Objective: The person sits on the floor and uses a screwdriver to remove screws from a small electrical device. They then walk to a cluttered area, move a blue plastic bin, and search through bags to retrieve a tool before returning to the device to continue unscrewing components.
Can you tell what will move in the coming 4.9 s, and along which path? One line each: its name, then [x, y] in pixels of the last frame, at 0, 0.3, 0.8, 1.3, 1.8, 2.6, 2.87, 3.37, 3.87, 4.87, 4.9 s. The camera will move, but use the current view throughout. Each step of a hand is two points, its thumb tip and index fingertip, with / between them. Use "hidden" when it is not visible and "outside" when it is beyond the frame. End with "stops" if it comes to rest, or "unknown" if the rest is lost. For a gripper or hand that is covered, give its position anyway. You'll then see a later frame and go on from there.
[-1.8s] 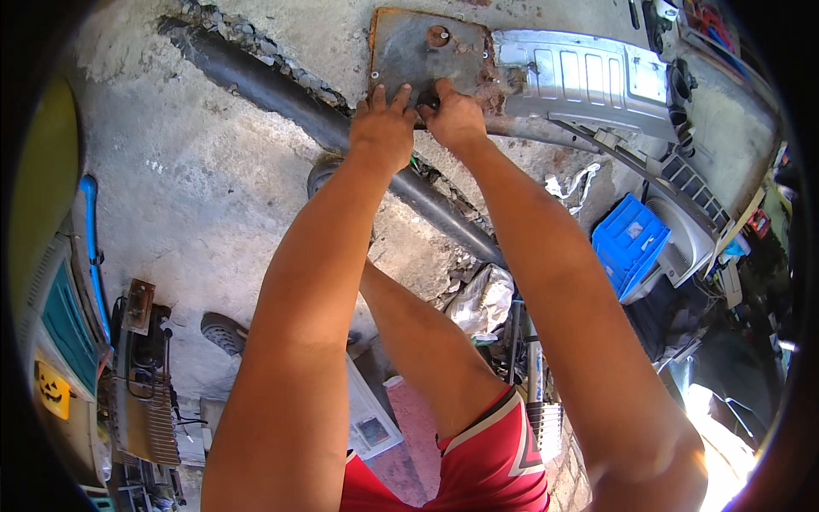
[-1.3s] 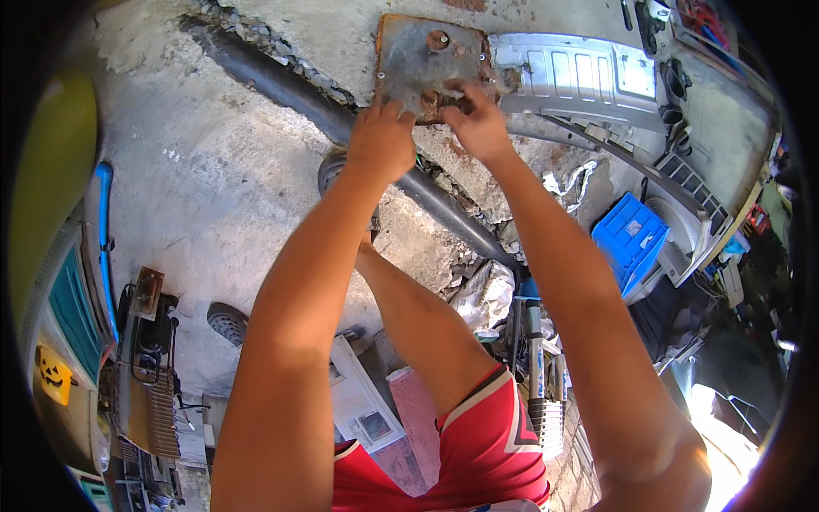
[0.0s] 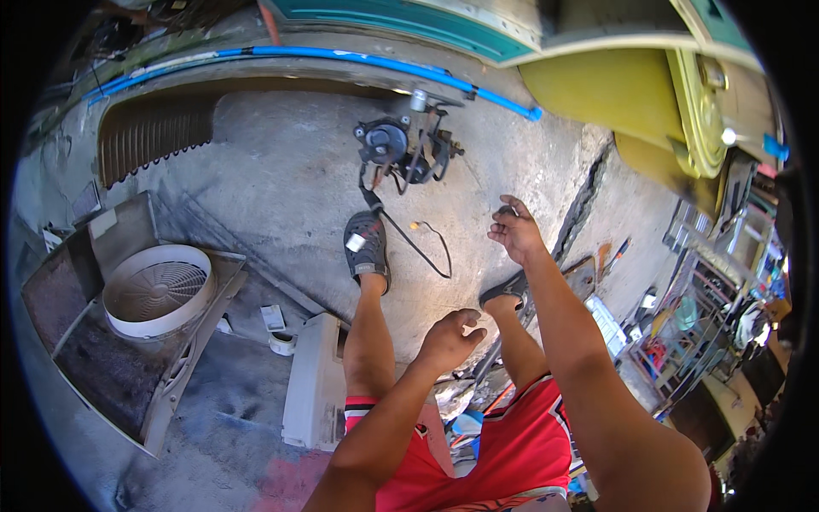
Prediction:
condenser coil with black compressor: [326, 109] [326, 109] [326, 109] [326, 109] [326, 109] [313, 113] [321, 108] [360, 108] stops
small black rubber mounting feet: [507, 214] [498, 201] [505, 159] [480, 115] [498, 142] [410, 190] [423, 199] [413, 215] [407, 213] [413, 208] [414, 208]
left hand: [484, 331]/[474, 314] [473, 313]/[465, 296] [494, 322]/[490, 291] [538, 290]/[529, 262] [536, 287]/[525, 261] [395, 339]/[427, 323] [327, 183]/[342, 184] [366, 154]/[379, 158] [373, 167]/[362, 163] [404, 206]/[419, 207] [404, 204]/[420, 203]
right hand: [497, 216]/[500, 199] [496, 194]/[496, 184] [499, 152]/[501, 142] [476, 115]/[478, 111] [493, 133]/[487, 130] [403, 159]/[398, 170] [421, 164]/[416, 179] [422, 185]/[417, 199] [415, 192]/[414, 203] [414, 190]/[412, 195] [415, 191]/[413, 194]

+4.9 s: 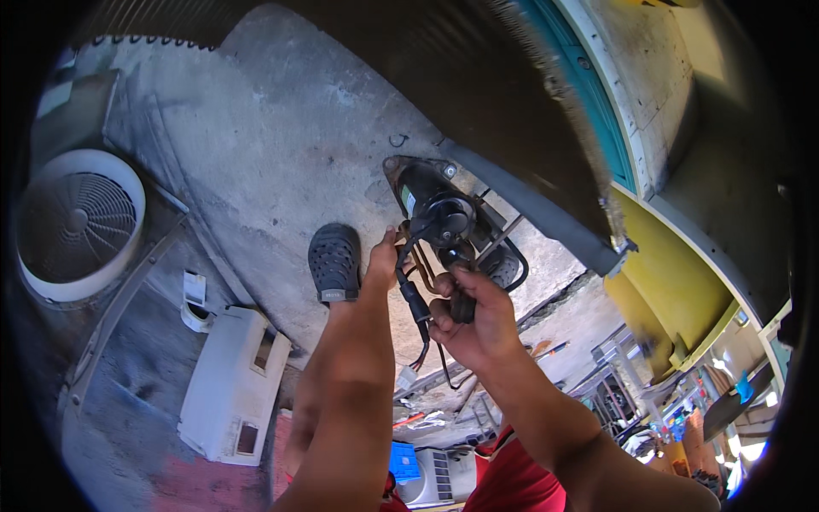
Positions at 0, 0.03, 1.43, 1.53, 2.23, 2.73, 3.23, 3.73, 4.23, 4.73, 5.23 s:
condenser coil with black compressor: [442, 115] [440, 118] [463, 129] [458, 133] [419, 161] [575, 235] [575, 235] [575, 235] [471, 159] [549, 217] [624, 306]
small black rubber mounting feet: [462, 306] [464, 306] [453, 302] [443, 298] [422, 324] [492, 333] [504, 338] [476, 354] [490, 246] [481, 223] [502, 233]
left hand: [393, 227]/[406, 234] [394, 224]/[410, 230] [391, 237]/[404, 237] [390, 246]/[402, 246] [408, 295]/[412, 299] [509, 330]/[502, 328] [504, 351]/[502, 319] [461, 370]/[471, 337] [390, 188]/[391, 161] [389, 179]/[402, 144] [396, 199]/[400, 158]
right hand: [461, 268]/[456, 272] [461, 269]/[458, 272] [448, 270]/[449, 268] [438, 265]/[436, 267] [418, 292]/[406, 281] [509, 295]/[486, 306] [509, 311]/[493, 308] [479, 327]/[471, 330] [494, 216]/[479, 235] [476, 222]/[471, 217] [501, 237]/[495, 216]

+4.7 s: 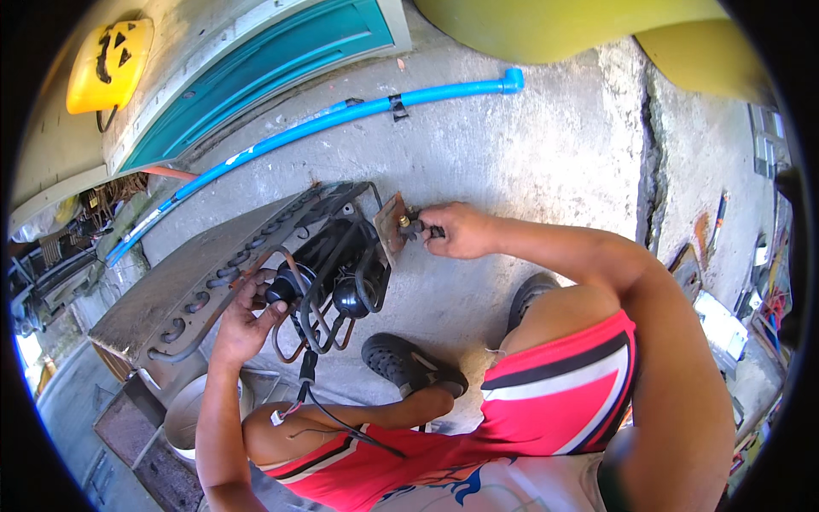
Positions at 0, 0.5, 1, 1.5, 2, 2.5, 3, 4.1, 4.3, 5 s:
condenser coil with black compressor: [250, 275] [342, 280] [342, 280] [259, 262] [227, 258] [215, 268] [245, 263] stops
small black rubber mounting feet: [434, 232] [441, 226] [459, 200] [493, 187] [493, 184] [492, 182] [492, 180] [483, 207] [483, 206] [500, 199]
left hand: [281, 307]/[273, 277] [231, 346]/[220, 323] [395, 260]/[394, 233] [417, 234]/[406, 211] [414, 238]/[405, 218] [411, 236]/[405, 219] [394, 162]/[390, 162] [446, 254]/[447, 245] [449, 257]/[452, 241] [483, 310]/[465, 276]
right hand: [418, 241]/[422, 236] [433, 236]/[417, 221] [451, 186]/[432, 184] [493, 176]/[483, 177] [496, 172]/[484, 174] [496, 171]/[484, 174] [495, 168]/[483, 170] [478, 238]/[474, 217] [477, 242]/[473, 217] [644, 210]/[645, 193]

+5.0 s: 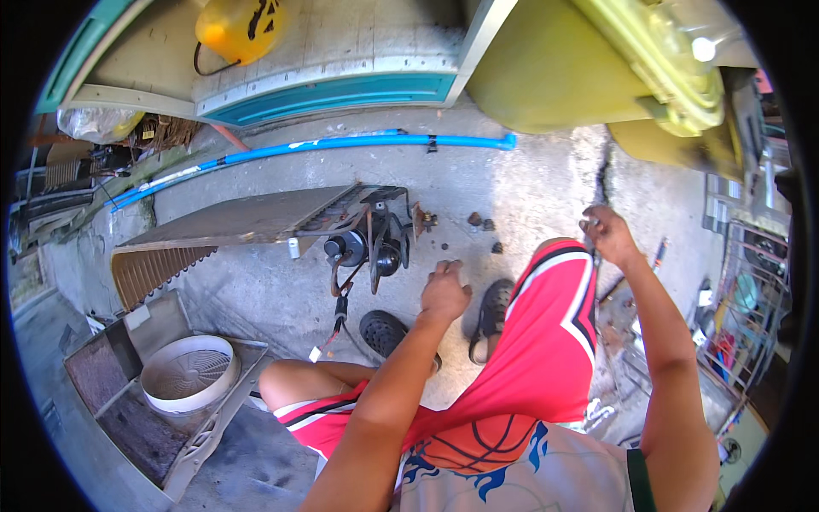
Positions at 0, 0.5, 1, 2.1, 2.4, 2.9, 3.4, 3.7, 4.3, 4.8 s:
left hand: [467, 289]/[457, 263] [314, 384]/[305, 369] [369, 411]/[363, 380] [708, 360]/[702, 355] [703, 361]/[697, 354] [723, 376]/[719, 373] [704, 395]/[702, 391] [726, 421]/[724, 413] [764, 332]/[763, 326] [764, 320]/[763, 315]
right hand: [583, 227]/[585, 218] [624, 378]/[620, 371] [641, 455]/[630, 450] outside/[548, 506] outside outside [588, 509]/[586, 506] [650, 493]/[648, 489] [717, 437]/[713, 437] [758, 412]/[756, 410]

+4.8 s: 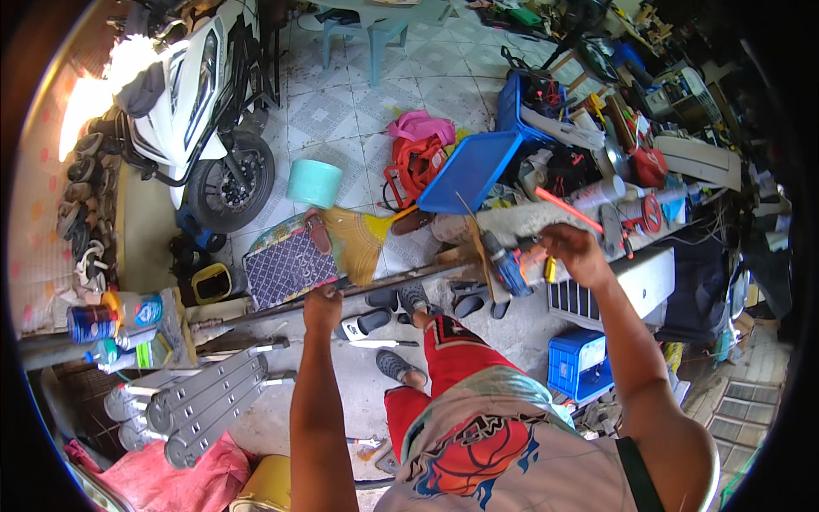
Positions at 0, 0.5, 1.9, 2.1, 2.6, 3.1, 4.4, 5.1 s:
pink fabric bag: [421, 127] [421, 127] [399, 135] [389, 178] [380, 209] stops
blue plastic bin lid: [470, 172] [470, 172] [470, 172] [470, 172] [474, 192] [442, 126] [652, 130] [646, 224]
left hand: [339, 292]/[333, 288] [348, 300]/[346, 306] [345, 303]/[342, 308] [345, 303]/[342, 308] [344, 299]/[342, 303] [340, 309]/[340, 312] [331, 307]/[324, 312] [335, 284]/[325, 298]
right hand: [545, 242]/[539, 236] [460, 160]/[461, 158] [423, 113]/[416, 112] [419, 150]/[414, 151] [509, 167]/[516, 167] [488, 117]/[488, 118] [690, 170]/[684, 162] [648, 268]/[646, 259]

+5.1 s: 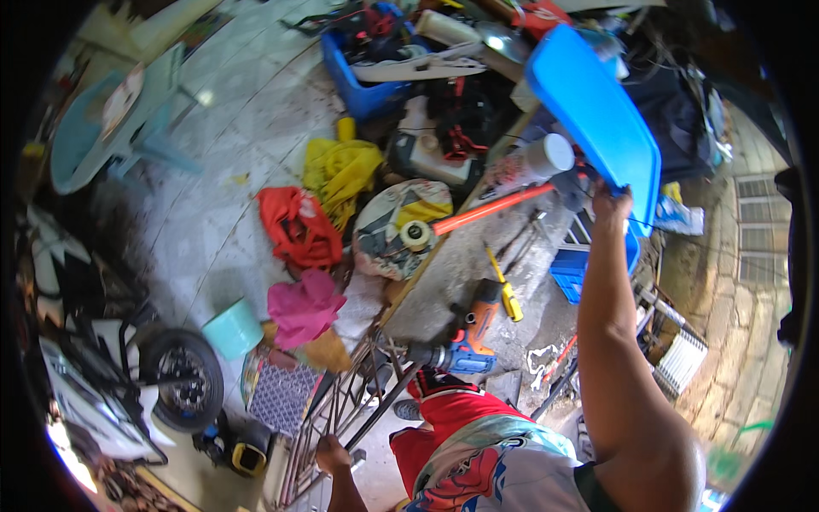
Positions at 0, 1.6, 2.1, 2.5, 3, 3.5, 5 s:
blue plastic bin lid: [596, 122] [598, 140] stops
yellow fabric bag: [340, 170] [340, 170] [317, 187] [286, 213] [306, 235] [370, 195] [355, 146]
left hand: [329, 434]/[332, 441] [344, 457]/[346, 457] [345, 452]/[346, 451] [343, 445]/[345, 445] [296, 278]/[282, 269] [302, 249]/[297, 237] [346, 400]/[336, 395]
right hand: [627, 185]/[619, 173] [361, 192]/[352, 176] [325, 166]/[328, 164] [301, 163]/[318, 159] [336, 75]/[312, 64] [454, 8]/[443, 19] [391, 75]/[387, 66]

